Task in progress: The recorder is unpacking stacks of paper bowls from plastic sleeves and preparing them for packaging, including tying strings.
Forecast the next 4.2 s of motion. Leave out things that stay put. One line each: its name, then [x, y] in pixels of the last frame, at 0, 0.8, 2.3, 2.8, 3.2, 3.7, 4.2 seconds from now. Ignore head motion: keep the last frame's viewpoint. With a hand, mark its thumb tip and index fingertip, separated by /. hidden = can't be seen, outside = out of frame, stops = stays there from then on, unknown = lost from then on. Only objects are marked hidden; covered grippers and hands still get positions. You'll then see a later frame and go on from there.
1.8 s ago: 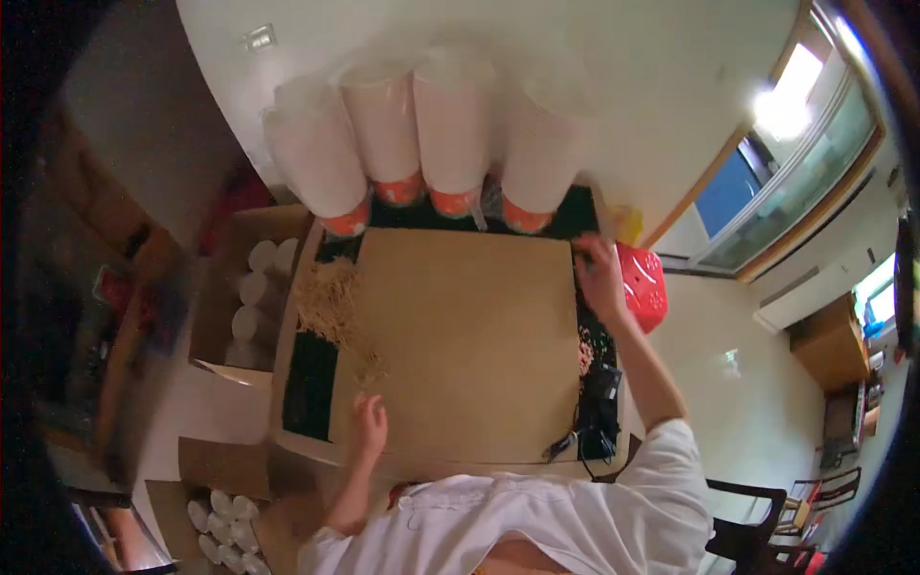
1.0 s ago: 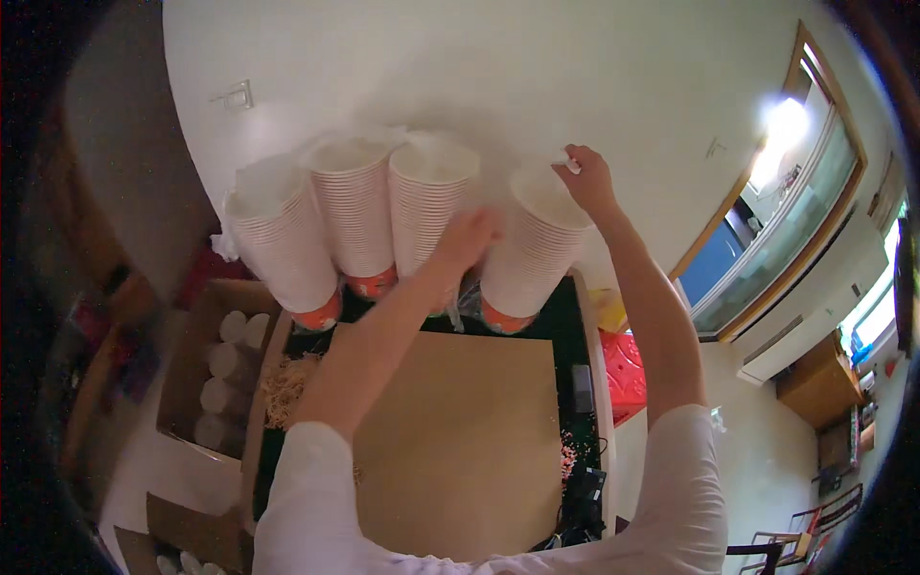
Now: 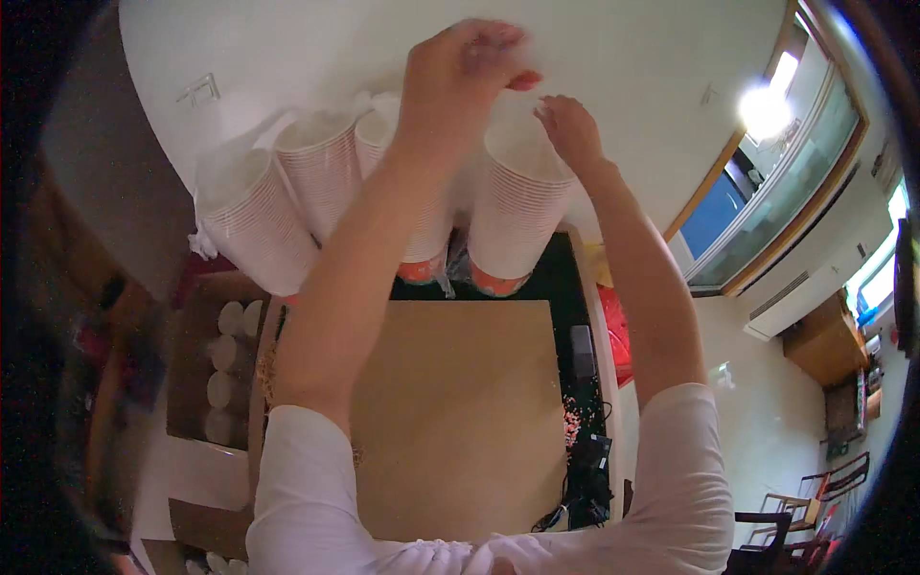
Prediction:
clear plastic sleeve: [517, 180] [537, 178] [534, 209] [526, 206] [535, 186] [523, 194] [547, 197]
left hand: [526, 62]/[523, 30] [536, 94]/[526, 88] [511, 142]/[514, 134] [429, 227]/[437, 223] [483, 129]/[481, 131] [499, 136]/[493, 144] [477, 173]/[482, 173]
right hand: [547, 111]/[546, 106] [586, 103]/[587, 101] [623, 142]/[620, 134] [633, 182]/[631, 184] [606, 154]/[615, 144] [565, 207]/[577, 204] [592, 194]/[588, 191]

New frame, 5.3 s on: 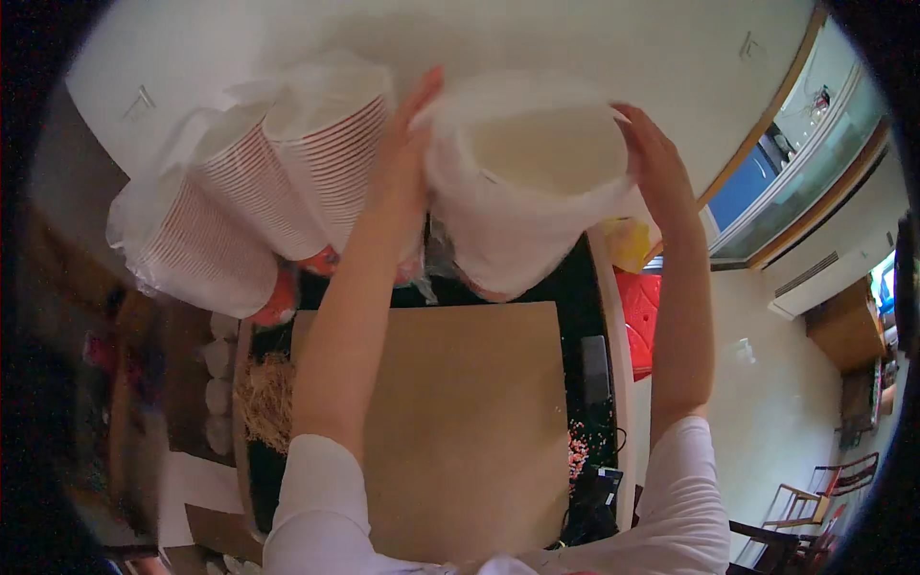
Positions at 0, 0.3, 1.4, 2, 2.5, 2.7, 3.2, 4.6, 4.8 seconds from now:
tall stack of orange paper bowls: [517, 194] [517, 189] [517, 187] [599, 221] [600, 284] [460, 344] [269, 406] [291, 381] [291, 381]
clear plastic sleeve: [515, 208] [509, 226] [514, 282] [496, 271] [415, 314] [259, 322] [134, 329] [164, 293] [239, 306]
left hand: [428, 102]/[442, 91] [444, 125]/[453, 121] [452, 265]/[456, 265] [467, 252]/[478, 252] [393, 303]/[404, 299] [206, 332]/[206, 321] [124, 344]/[107, 339] unknown
right hand: [635, 114]/[607, 110] [599, 97]/[576, 99] [594, 118]/[587, 85] [709, 207]/[704, 171] [755, 305]/[744, 281] [614, 347]/[597, 330] [358, 414]/[338, 405] [423, 461]/[404, 403] outside/[589, 359]

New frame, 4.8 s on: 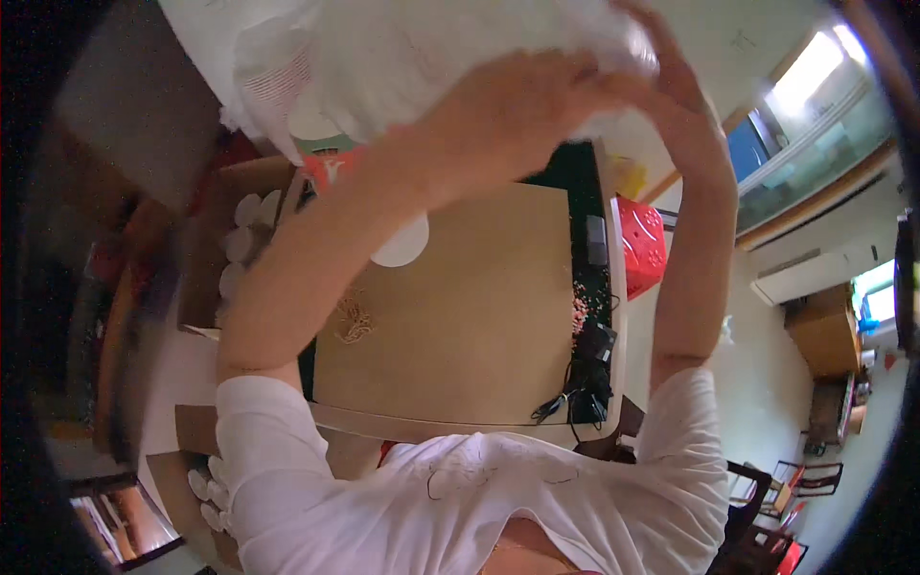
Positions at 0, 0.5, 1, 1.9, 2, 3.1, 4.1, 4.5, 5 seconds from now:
tall stack of orange paper bowls: [385, 223] [385, 223] [385, 223] [385, 223] [385, 223] [385, 223] [385, 223] [323, 226] [365, 191]
clear plastic sleeve: [446, 50] [559, 156] [565, 137] [547, 159] stops
orange Halloween paper bowl: [328, 151] [328, 151] [328, 151] [328, 151] [328, 151] [328, 151] [354, 139] [331, 102] [299, 70]
left hand: [565, 115]/[592, 98] [481, 266]/[487, 250] [556, 162]/[542, 141] [576, 215]/[580, 212] [577, 217]/[583, 215] [614, 374]/[614, 393] [315, 192]/[312, 173] [281, 110]/[293, 95] [223, 64]/[260, 25]
right hand: [610, 73]/[600, 19] [656, 128]/[651, 126] [587, 191]/[580, 176] [585, 244]/[612, 214] [584, 243]/[611, 213] [581, 246]/[596, 223] [406, 156]/[407, 101] [352, 109]/[358, 25] [310, 52]/outside

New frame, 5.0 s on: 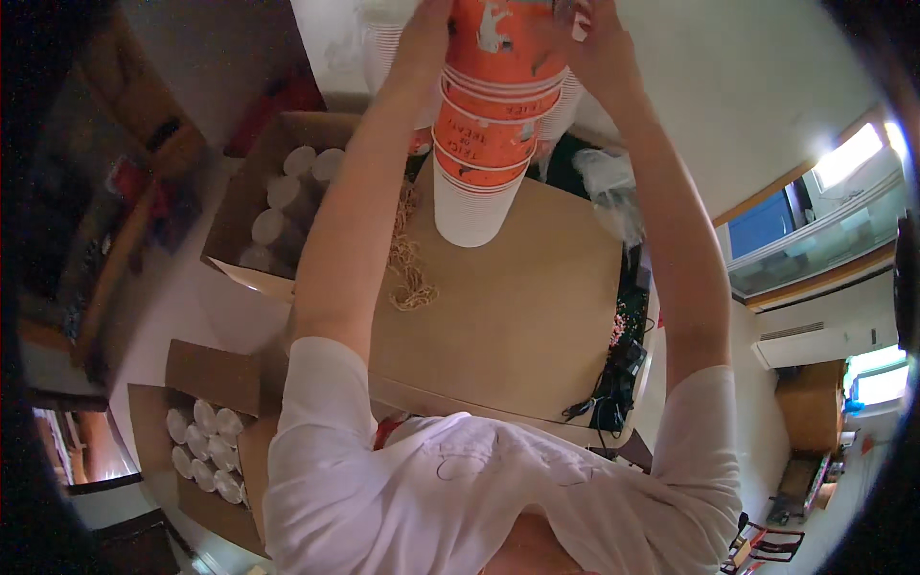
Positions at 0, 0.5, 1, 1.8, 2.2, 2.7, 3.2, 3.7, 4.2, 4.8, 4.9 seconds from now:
orange Halloween paper bowl: [486, 132] [488, 67] [560, 81] [495, 283] [515, 277] [485, 296] [468, 316] [470, 283] [471, 262] stops
orange Halloween paper bowl: [505, 32] [588, 66] [707, 146] [542, 303] [590, 280] [579, 283] [555, 285] [555, 279] [542, 266] [559, 261] [559, 261]
orange Halloween paper bowl: hidden hidden hidden [542, 339] [598, 289] [596, 285] [569, 282] [568, 277] [559, 261] [588, 266] [563, 311]
orange Halloween paper bowl: hidden hidden hidden [533, 368] [594, 336] [614, 300] [590, 291] [597, 281] [586, 258] [654, 288] [632, 336]
left hand: outside outside [668, 116]/[643, 59] [518, 374]/[503, 313] [499, 313]/[483, 264] [440, 298]/[432, 286] [430, 330]/[428, 318] [439, 305]/[431, 294] [442, 279]/[435, 269] [439, 251]/[403, 229] [471, 227]/[413, 187]
right hand: [545, 24]/outside [559, 30]/outside [645, 254]/[770, 223] [550, 362]/[567, 308] [632, 322]/[634, 298] [638, 301]/[639, 306] [616, 300]/[621, 302] [623, 283]/[629, 286] [611, 269]/[610, 268] [680, 291]/[678, 277] [667, 324]/[668, 308]

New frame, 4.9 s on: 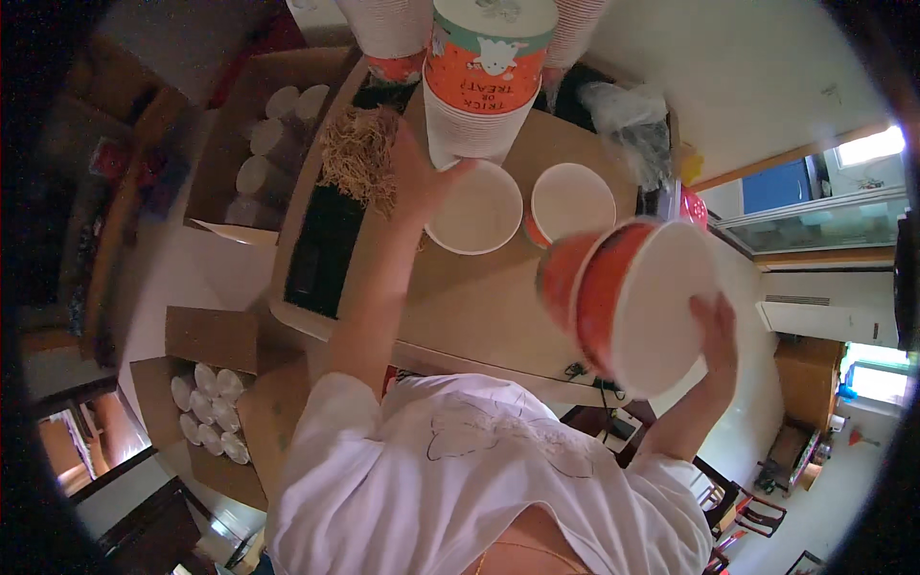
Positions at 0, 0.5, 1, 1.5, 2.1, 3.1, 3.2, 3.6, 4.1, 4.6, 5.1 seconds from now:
tall stack of orange paper bowls: [482, 92] [456, 70] [453, 89] stops
orange Halloween paper bowl: [578, 287] [497, 307] [473, 302] [473, 302] [473, 302] [473, 302] [473, 302] [473, 302] [473, 302] [433, 292] [419, 279]
orange Halloween paper bowl: [650, 306] [531, 312] [649, 321] [568, 317] [576, 316] stops
piece of twine: hidden hidden hidden [404, 244] [401, 156] [659, 280] [687, 251] [663, 249] [573, 274] [517, 289] [487, 284]
left hand: [468, 166]/[400, 121] [443, 110]/[394, 62] [389, 246]/[384, 245] [399, 233]/[393, 228] [388, 158]/[385, 153] [323, 271]/[312, 243] [318, 559]/[309, 573] unknown
right hand: [690, 299]/[692, 279] [576, 311]/[579, 311] [687, 332]/[679, 331] [607, 331]/[606, 333] [491, 215]/[478, 202] [722, 243]/[720, 233] [701, 253]/[702, 238] [676, 265]/[681, 247] [576, 281]/[577, 277] [525, 300]/[525, 295] [495, 293]/[494, 286]

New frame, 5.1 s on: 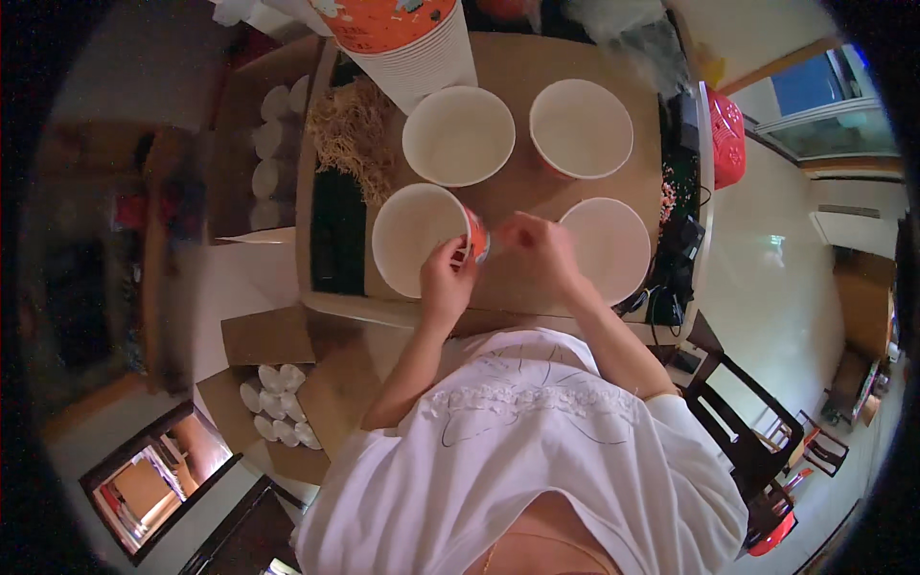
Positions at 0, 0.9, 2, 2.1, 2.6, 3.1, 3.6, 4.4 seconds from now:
piece of twine: [500, 230] [531, 220] [487, 237] [484, 228] [486, 223] [480, 224] stops
left hand: [473, 256]/[470, 239] [480, 250]/[483, 237] [476, 240]/[480, 245] [479, 239]/[481, 243] [489, 252]/[485, 251] [491, 241]/[488, 236] [477, 229]/[483, 233] [475, 230]/[478, 228]
right hand: [511, 238]/[509, 231] [497, 248]/[495, 240] [501, 241]/[499, 236] [493, 227]/[492, 224] [489, 218]/[487, 213] [488, 219]/[488, 216] [495, 230]/[493, 224] [491, 234]/[487, 225]

